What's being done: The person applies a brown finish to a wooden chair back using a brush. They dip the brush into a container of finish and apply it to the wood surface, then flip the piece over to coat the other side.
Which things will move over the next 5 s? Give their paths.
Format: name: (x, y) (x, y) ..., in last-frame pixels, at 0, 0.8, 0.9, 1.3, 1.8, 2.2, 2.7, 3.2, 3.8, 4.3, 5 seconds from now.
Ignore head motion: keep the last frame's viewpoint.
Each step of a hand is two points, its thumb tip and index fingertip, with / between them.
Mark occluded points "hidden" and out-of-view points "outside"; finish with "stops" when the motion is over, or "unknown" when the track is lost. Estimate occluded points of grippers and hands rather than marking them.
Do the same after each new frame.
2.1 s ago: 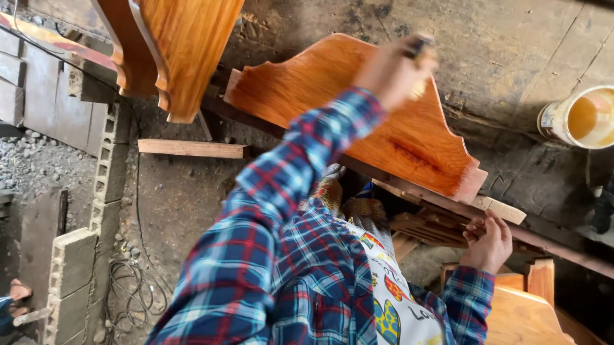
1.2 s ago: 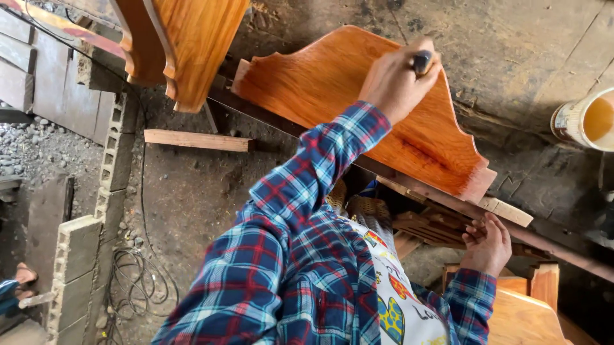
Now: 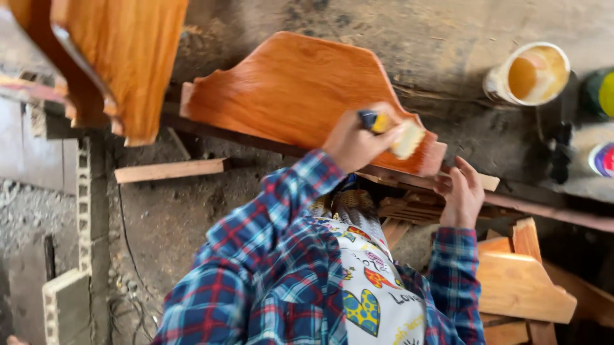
curved wooden chair back: (305, 101) (305, 101) (305, 101) (305, 101) (319, 108) (311, 106) (310, 112) (316, 109) (311, 113) stops
paintbrush with yellow and black handle: (391, 129) (401, 129) (375, 109) (404, 114) (284, 59) (222, 128) (202, 135) (253, 122) (191, 90) (393, 166) (165, 101)
left hand: (403, 131)/(401, 122) (408, 132)/(409, 126) (386, 113)/(387, 107) (408, 116)/(407, 109) (294, 55)/(294, 52) (199, 116)/(211, 124) (207, 116)/(203, 140) (254, 117)/(238, 117) (199, 76)/(202, 80) (400, 168)/(395, 166) (161, 83)/(165, 99)
right hand: (452, 170)/(457, 160) (453, 172)/(452, 161) (454, 172)/(452, 161) (445, 163)/(444, 154) (449, 136)/(442, 152) (455, 135)/(450, 154) (461, 144)/(459, 166) (459, 146)/(451, 169) (462, 147)/(457, 173) (464, 156)/(441, 154) (452, 148)/(449, 163)

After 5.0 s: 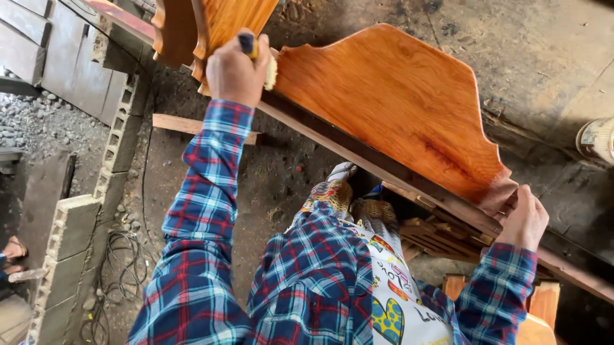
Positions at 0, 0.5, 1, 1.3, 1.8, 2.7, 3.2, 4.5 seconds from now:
curved wooden chair back: (386, 111) (376, 102) (382, 98) (390, 95) (430, 79) (422, 94) (398, 111) (442, 133)
paintbrush with yellow and black handle: (259, 56) (268, 80) (278, 82) (277, 83) (293, 68) (283, 68) (271, 82) outside
left hand: (263, 37)/(259, 53) (272, 52)/(262, 68) (276, 52)/(274, 66) (277, 54)/(273, 66) (293, 39)/(293, 45) (289, 42)/(290, 31) (269, 60)/(268, 52) outside
right hand: (522, 188)/(515, 201) (521, 186)/(526, 211) (527, 192)/(520, 192) (522, 195)/(517, 196) (558, 192)/(550, 193) (556, 192)/(541, 201) (547, 187)/(526, 193) (541, 182)/(522, 195)

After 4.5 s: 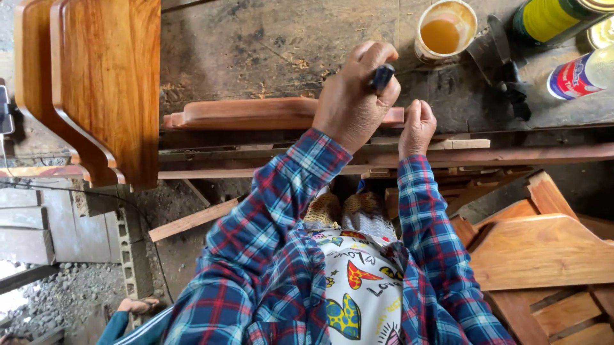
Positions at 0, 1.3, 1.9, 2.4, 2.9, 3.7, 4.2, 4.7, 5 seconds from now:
curved wooden chair back: (286, 114) (288, 115) (281, 116) (258, 116) (277, 115) (265, 114) (288, 115) stops
paintbrush with yellow and black handle: (381, 79) (418, 109) (400, 107) (384, 75) (390, 100) (368, 82) (446, 76) (452, 60) (443, 72)
left hand: (390, 80)/(391, 68) (420, 112)/(410, 98) (406, 115)/(391, 102) (397, 77)/(383, 69) (399, 114)/(376, 94) (383, 83)/(362, 76) (443, 86)/(433, 76) (440, 76)/(433, 63) (430, 87)/(429, 73)
right hand: (417, 101)/(413, 120) (410, 106)/(405, 110) (415, 105)/(409, 117) (418, 103)/(416, 123) (419, 103)/(415, 122) (416, 107)/(410, 121) (424, 111)/(418, 129) (424, 134)/(418, 149) (427, 116)/(421, 133)

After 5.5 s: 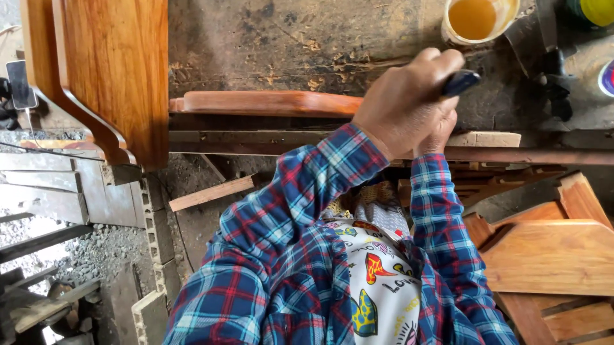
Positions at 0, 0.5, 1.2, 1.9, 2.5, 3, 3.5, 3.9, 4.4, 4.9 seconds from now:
curved wooden chair back: (297, 104) (252, 102) (339, 103) (267, 99) (294, 102) (302, 105) (252, 103) (247, 103) (355, 98) (260, 94)
paintbrush with yellow and black handle: (459, 83) (382, 69) (290, 77) (361, 66) (413, 75) (457, 72) (331, 66) (282, 68) (206, 88) (192, 90)
left hand: (448, 100)/(441, 86) (371, 81)/(366, 73) (306, 59)/(299, 75) (353, 78)/(347, 67) (406, 84)/(400, 77) (459, 76)/(451, 70) (354, 57)/(341, 70) (297, 63)/(295, 69) (210, 67)/(206, 81) (191, 70)/(190, 90)
right hand: (439, 96)/(430, 113) (437, 95)/(422, 112) (439, 94)/(425, 110) (443, 94)/(430, 110) (441, 96)/(427, 110) (437, 95)/(427, 110) (440, 98)/(426, 111) (441, 98)/(430, 112) (450, 97)/(438, 107) (455, 92)/(449, 108)

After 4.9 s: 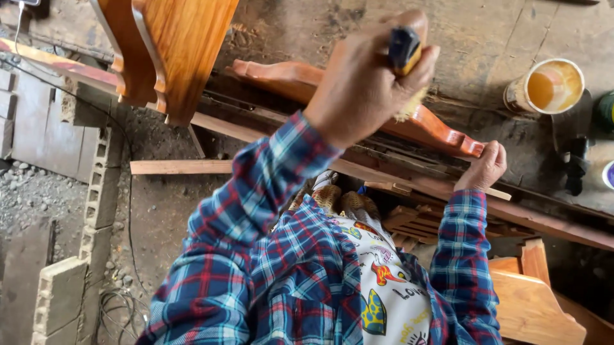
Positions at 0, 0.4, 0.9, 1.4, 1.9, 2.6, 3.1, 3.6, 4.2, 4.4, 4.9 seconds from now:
curved wooden chair back: (312, 84) (372, 112) (364, 108) (416, 126) (312, 86) (340, 92) (365, 111) (382, 113) (339, 87) (359, 100) (345, 92)
paintbrush with yellow and black handle: (407, 63) (346, 45) (323, 53) (360, 69) (360, 90) (343, 108) (265, 97) (310, 112) (340, 121) (254, 91) (354, 133)
left hand: (425, 45)/(405, 62) (367, 26)/(352, 41) (344, 36)/(325, 54) (379, 54)/(363, 77) (379, 72)/(366, 87) (371, 102)/(364, 95) (279, 84)/(282, 79) (329, 104)/(327, 102) (357, 118)/(354, 119) (268, 84)/(269, 84) (371, 132)/(366, 129)
right hand: (495, 143)/(485, 156) (495, 139)/(492, 161) (497, 140)/(493, 162) (499, 141)/(496, 164) (498, 142)/(495, 165) (498, 141)/(493, 157) stops

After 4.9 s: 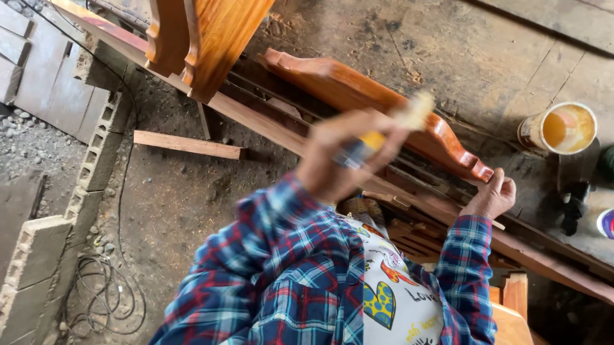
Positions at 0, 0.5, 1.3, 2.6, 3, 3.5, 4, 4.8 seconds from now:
curved wooden chair back: (365, 99) (363, 99) (381, 116) (360, 96) (380, 113) (359, 104) (353, 99) (391, 120)
paintbrush with yellow and black handle: (382, 135) (403, 146) (341, 96) (455, 121) (360, 86) (505, 171) (547, 177) (397, 101)
left hand: (399, 137)/(395, 133) (409, 137)/(413, 130) (358, 75)/(346, 90) (471, 124)/(475, 112) (384, 67)/(372, 82) (517, 175)/(501, 166) (561, 184)/(547, 171) (417, 86)/(403, 93)
right hand: (500, 170)/(495, 183) (499, 169)/(493, 182) (500, 172)/(495, 186) (500, 170)/(495, 183) (492, 165)/(487, 183) (484, 163)/(479, 175) (481, 165)/(476, 174) (490, 167)/(482, 181)

